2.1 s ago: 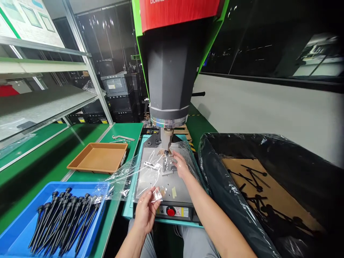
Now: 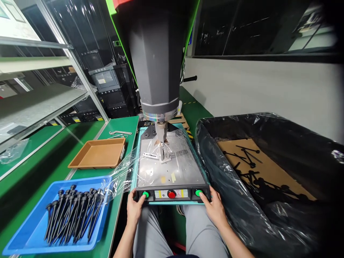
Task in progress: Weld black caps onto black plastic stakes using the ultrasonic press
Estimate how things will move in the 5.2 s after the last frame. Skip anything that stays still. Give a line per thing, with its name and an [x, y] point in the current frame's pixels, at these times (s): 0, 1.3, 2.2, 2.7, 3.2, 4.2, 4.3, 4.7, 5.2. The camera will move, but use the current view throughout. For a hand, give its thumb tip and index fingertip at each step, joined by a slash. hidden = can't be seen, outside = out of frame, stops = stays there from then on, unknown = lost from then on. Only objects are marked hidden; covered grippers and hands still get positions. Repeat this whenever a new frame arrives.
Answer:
clear plastic film: [150, 158] [140, 165] [140, 161] [144, 171] stops
black plastic stake with cap: [162, 150] [162, 150] [164, 147] [167, 205] [164, 209] [161, 212] [161, 213] [158, 214] [160, 218]
left hand: [144, 194]/[137, 189] [145, 173]/[145, 167] [143, 166]/[140, 159] [149, 181]/[153, 178] [167, 224]/[165, 220] [165, 233]/[167, 233] [164, 232]/[168, 231] [162, 230]/[168, 228] [161, 229]/[169, 228]
right hand: [202, 192]/[206, 185] [156, 170]/[154, 159] [164, 143]/[164, 140] [166, 194]/[164, 190] [163, 204]/[162, 192] [154, 215]/[156, 199] [153, 215]/[155, 201] [154, 214]/[154, 204] [153, 216]/[156, 206]

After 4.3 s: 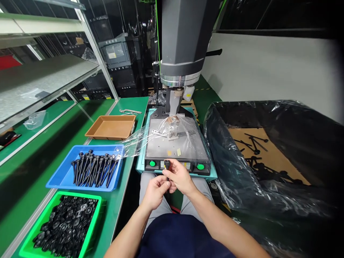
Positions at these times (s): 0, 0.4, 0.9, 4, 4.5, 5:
small round black cap: hidden hidden hidden hidden [131, 180] [158, 173]
left hand: [172, 182]/[174, 183] [170, 180]/[174, 181] [170, 180]/[175, 181] [74, 215]/[76, 211] [135, 185]/[134, 176] [160, 178]/[161, 169]

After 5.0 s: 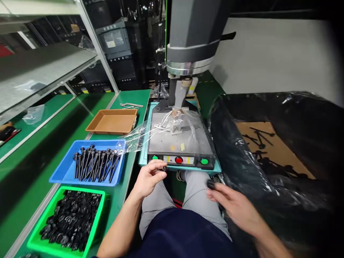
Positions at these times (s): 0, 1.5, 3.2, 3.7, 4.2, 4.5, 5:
black plastic stake: hidden [179, 164] [178, 121] stops
small round black cap: [164, 168] [170, 160] hidden hidden hidden hidden hidden
left hand: [166, 174]/[167, 165] [170, 159]/[168, 157] [161, 145]/[158, 147] [161, 144]/[158, 146] [160, 146]/[157, 147] [157, 147]/[154, 148] [153, 149]/[151, 148]

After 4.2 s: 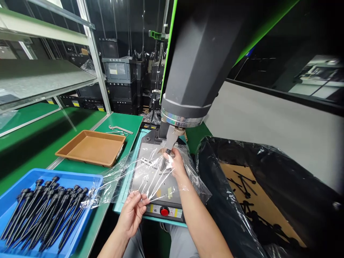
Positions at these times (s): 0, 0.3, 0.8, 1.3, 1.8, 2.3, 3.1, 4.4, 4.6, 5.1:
clear plastic film: [148, 177] [148, 176] [146, 173] [147, 173] [145, 167] [145, 167] [145, 167] [147, 175] [147, 174] [144, 171]
left hand: [142, 194]/[138, 194] [138, 194]/[135, 194] [133, 195]/[131, 193] [138, 199]/[136, 196] [130, 205]/[122, 198] [134, 203]/[127, 198] [127, 195]/[123, 189] [145, 194]/[147, 188] [144, 190]/[147, 185] [142, 182]/[144, 178]

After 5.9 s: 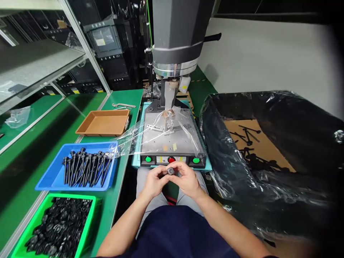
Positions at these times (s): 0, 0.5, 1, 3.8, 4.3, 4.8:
small round black cap: hidden hidden hidden [81, 210] [148, 182] [162, 169]
left hand: [173, 177]/[173, 173] [169, 176]/[171, 177] [165, 178]/[169, 178] [81, 211]/[78, 219] [150, 184]/[144, 186] [161, 170]/[161, 167]
right hand: [167, 175]/[170, 169] [166, 171]/[164, 174] [161, 174]/[164, 173] unknown

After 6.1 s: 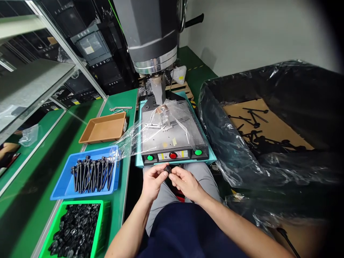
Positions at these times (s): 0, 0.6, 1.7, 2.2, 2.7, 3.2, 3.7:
clear plastic film: [150, 129] [150, 129] [144, 136] [148, 135] [145, 131] [147, 130] [151, 127]
black plastic stake: [171, 173] [169, 166] [162, 138] [164, 119] stops
left hand: [167, 173]/[166, 167] [168, 169]/[167, 162] [151, 150]/[149, 150] [152, 147]/[151, 148] [150, 143]/[149, 144] [145, 143]/[144, 144] [131, 141]/[131, 145]
right hand: [169, 175]/[172, 180] [168, 164]/[164, 161] [164, 128]/[165, 125] [163, 114]/[165, 109] unknown

